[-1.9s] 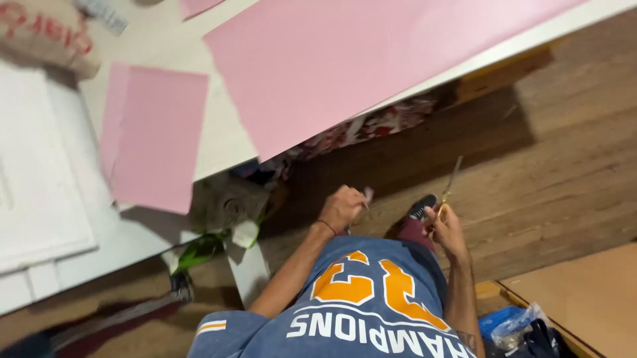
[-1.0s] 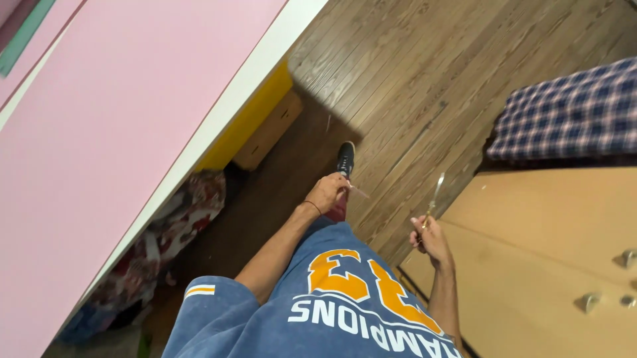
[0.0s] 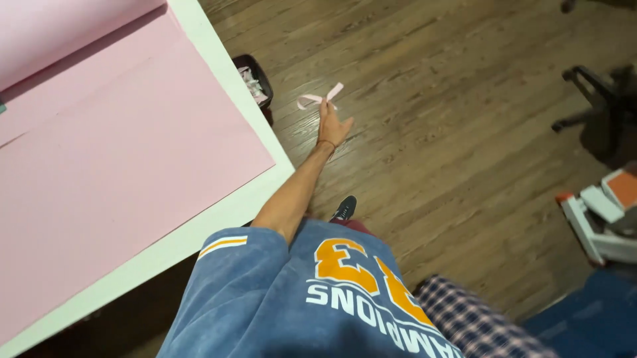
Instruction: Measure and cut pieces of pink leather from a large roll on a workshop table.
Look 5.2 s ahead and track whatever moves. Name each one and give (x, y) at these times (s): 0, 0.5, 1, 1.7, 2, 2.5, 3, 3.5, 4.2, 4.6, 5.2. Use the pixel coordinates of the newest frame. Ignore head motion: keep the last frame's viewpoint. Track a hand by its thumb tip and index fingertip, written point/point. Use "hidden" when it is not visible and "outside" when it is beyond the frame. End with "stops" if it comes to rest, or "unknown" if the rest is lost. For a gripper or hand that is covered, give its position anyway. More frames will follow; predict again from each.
gold-handled scissors: (418, 269) (481, 179) (450, 154) (397, 110) (302, 127) (203, 220) (161, 278) (156, 283) (159, 282) (150, 285) (152, 283)
thin pink leather scrap: (322, 98) (269, 70) (262, 64) hidden hidden hidden hidden hidden hidden hidden hidden
long pink leather sheet: (119, 199) (119, 199) (119, 199) (119, 199) (119, 199) (119, 199) (117, 227) (102, 241) (115, 243) stops
left hand: (353, 120)/(329, 103) (300, 76)/(272, 68) (291, 73)/(269, 69) (337, 152)/(328, 147) (288, 194)/(286, 187) (142, 231)/(127, 223) (148, 249)/(137, 244) (128, 270)/(124, 272) (120, 275)/(122, 281) stops
right hand: (424, 252)/(418, 263) (471, 179)/(469, 190) unknown

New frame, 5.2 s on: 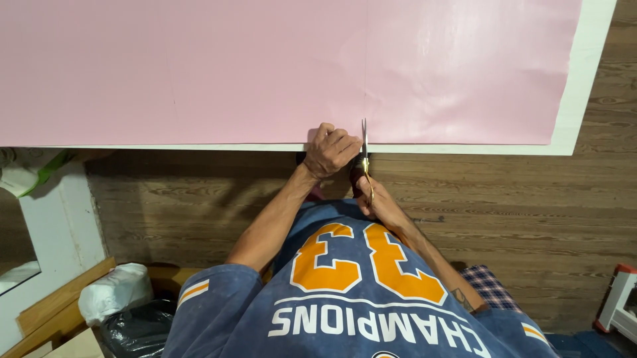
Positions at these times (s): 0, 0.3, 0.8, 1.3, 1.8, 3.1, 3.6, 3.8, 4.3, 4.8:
gold-handled scissors: (365, 160) (365, 159) (365, 154) (364, 152) (366, 147) (360, 143) (358, 134) (358, 128) (361, 110) (359, 90)
long pink leather sheet: (274, 68) (273, 67) (271, 67) (271, 67) (272, 64) (259, 71) (255, 66) stops
left hand: (360, 138)/(355, 144) (361, 139)/(357, 144) (360, 146)/(356, 151) (359, 145)/(355, 153) (359, 146)/(356, 152) (352, 172)/(349, 162) (349, 168)/(348, 160) (348, 167)/(348, 159) (347, 168)/(344, 165) (347, 165)/(349, 159)
right hand: (364, 176)/(359, 190) (361, 175)/(358, 188) (365, 167)/(359, 182) (362, 164)/(359, 181) (362, 158)/(360, 176) (365, 149)/(356, 174) (357, 140)/(349, 163) (356, 136)/(349, 159) (360, 118)/(354, 140) (359, 99)/(354, 121)

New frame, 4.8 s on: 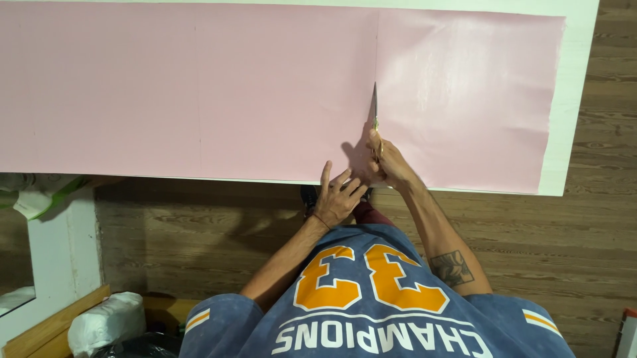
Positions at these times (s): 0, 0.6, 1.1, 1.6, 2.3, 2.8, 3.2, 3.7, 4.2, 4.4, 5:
gold-handled scissors: (375, 121) (375, 103) (373, 87) (373, 71) (377, 47) (377, 35) (395, 29) (448, 88) (361, 204) (307, 232) (298, 208)
long pink leather sheet: (274, 93) (271, 95) (266, 95) (261, 95) (262, 94) (261, 95) (216, 79) (142, 83) (208, 114) (236, 116) (243, 98)
left hand: (360, 191)/(362, 185) (359, 189)/(368, 179) (357, 189)/(367, 178) (356, 189)/(366, 178) (355, 189)/(365, 178) (355, 188)/(365, 178) (353, 188)/(365, 178) (348, 193)/(359, 177) (272, 193)/(266, 183) (264, 198)/(256, 187) (288, 187)/(286, 185)
right hand: (375, 130)/(369, 150) (373, 109)/(367, 131) (371, 92)/(365, 115) (370, 77)/(363, 101) (372, 50)/(367, 78) (372, 36)/(372, 67) (393, 34)/(378, 61) (441, 94)/(425, 103) (368, 203)/(361, 236) (315, 236)/(325, 267) (295, 224)/(289, 228)

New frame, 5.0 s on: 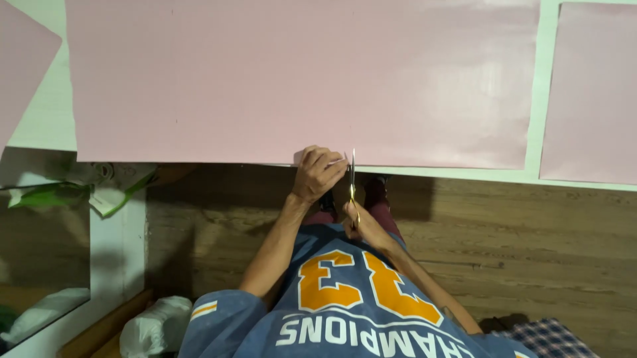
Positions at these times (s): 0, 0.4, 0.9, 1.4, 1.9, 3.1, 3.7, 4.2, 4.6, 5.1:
gold-handled scissors: (352, 189) (353, 185) (354, 183) (353, 182) (354, 175) (354, 158) (353, 163) (349, 163) (350, 150) (351, 141)
long pink leather sheet: (302, 78) (300, 83) (296, 83) (294, 82) (297, 80) (297, 79) (297, 91) stops
left hand: (347, 164)/(345, 162) (348, 157)/(345, 164) (347, 156)/(344, 164) (348, 155)/(344, 164) (352, 160)/(346, 164) (347, 163)/(344, 169) (347, 176)/(343, 178) (348, 190)/(344, 176) (346, 186)/(346, 176) (344, 184)/(344, 179)
right hand: (351, 204)/(343, 211) (351, 198)/(346, 213) (353, 198)/(345, 210) (350, 198)/(342, 207) (351, 187)/(345, 200) (353, 167)/(348, 186) (356, 169)/(345, 192) (349, 170)/(342, 192) (349, 159)/(343, 180) (351, 147)/(340, 167)

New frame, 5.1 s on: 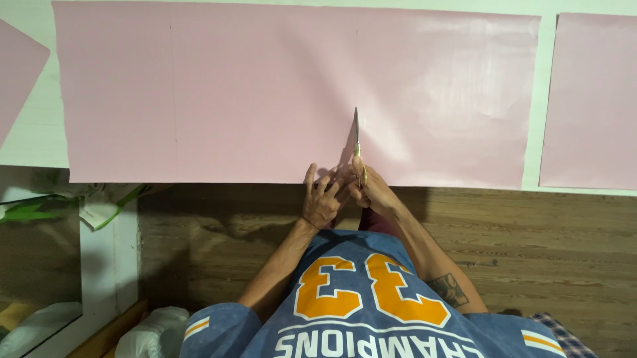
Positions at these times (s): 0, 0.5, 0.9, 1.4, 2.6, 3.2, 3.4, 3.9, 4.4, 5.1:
gold-handled scissors: (357, 147) (357, 133) (355, 121) (354, 111) (350, 75) (352, 54) (352, 46) (353, 30) (356, 20) (528, 146)
long pink leather sheet: (299, 95) (299, 96) (298, 95) (297, 96) (292, 96) (295, 94) (297, 94) (296, 93) (207, 92) (236, 115)
left hand: (349, 190)/(349, 185) (340, 189)/(341, 192) (341, 188)/(345, 185) (344, 187)/(348, 182) (343, 186)/(350, 176) (343, 186)/(350, 175) (343, 185)/(349, 175) (341, 186)/(349, 176) (342, 184)/(349, 173) (368, 180)/(371, 174)
right hand: (357, 154)/(345, 172) (356, 141)/(348, 158) (354, 129)/(348, 148) (353, 117)/(347, 139) (347, 82)/(348, 107) (346, 59)/(348, 84) (346, 50)/(347, 76) (345, 33)/(348, 61) (350, 24)/(347, 52) (502, 161)/(534, 162)

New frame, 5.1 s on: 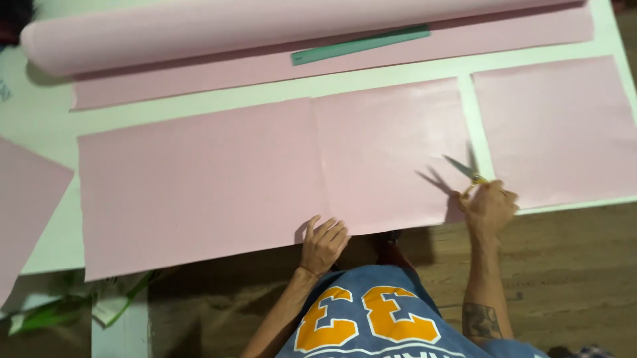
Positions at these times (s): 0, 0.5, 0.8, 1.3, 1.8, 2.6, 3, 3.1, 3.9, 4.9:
gold-handled scissors: (476, 178) (553, 156) outside (628, 147) (579, 139) (589, 134) (587, 132) (584, 130) (586, 131) (616, 177)
long pink leather sheet: (201, 184) (201, 184) (201, 184) (201, 184) (201, 184) (201, 184) (201, 184) (201, 184) (201, 184) (212, 199)
pink leather square: (557, 132) (557, 132) (557, 132) (557, 132) (482, 54) (443, 140) (447, 139) (446, 138) (455, 133) (506, 130)
pink leather square: (393, 159) (425, 151) (532, 133) (524, 129) (472, 130) (476, 135) (475, 134) (472, 134) (471, 131) (506, 130)
left hand: (346, 235)/(346, 228) (379, 233)/(382, 231) (471, 206)/(469, 204) (486, 212)/(481, 199) (443, 209)/(428, 187) (444, 211)/(433, 194) (444, 211)/(432, 194) (444, 211)/(432, 195) (443, 210)/(434, 196) (326, 217)/(323, 210)
right hand: (460, 196)/(486, 191) (518, 165)/(544, 157) (618, 146)/outside (598, 158)/(628, 148) (545, 152)/(571, 144) (556, 151)/(576, 144) (557, 150)/(577, 143) (558, 150)/(575, 142) (556, 146)/(578, 139) (636, 168)/(625, 159)

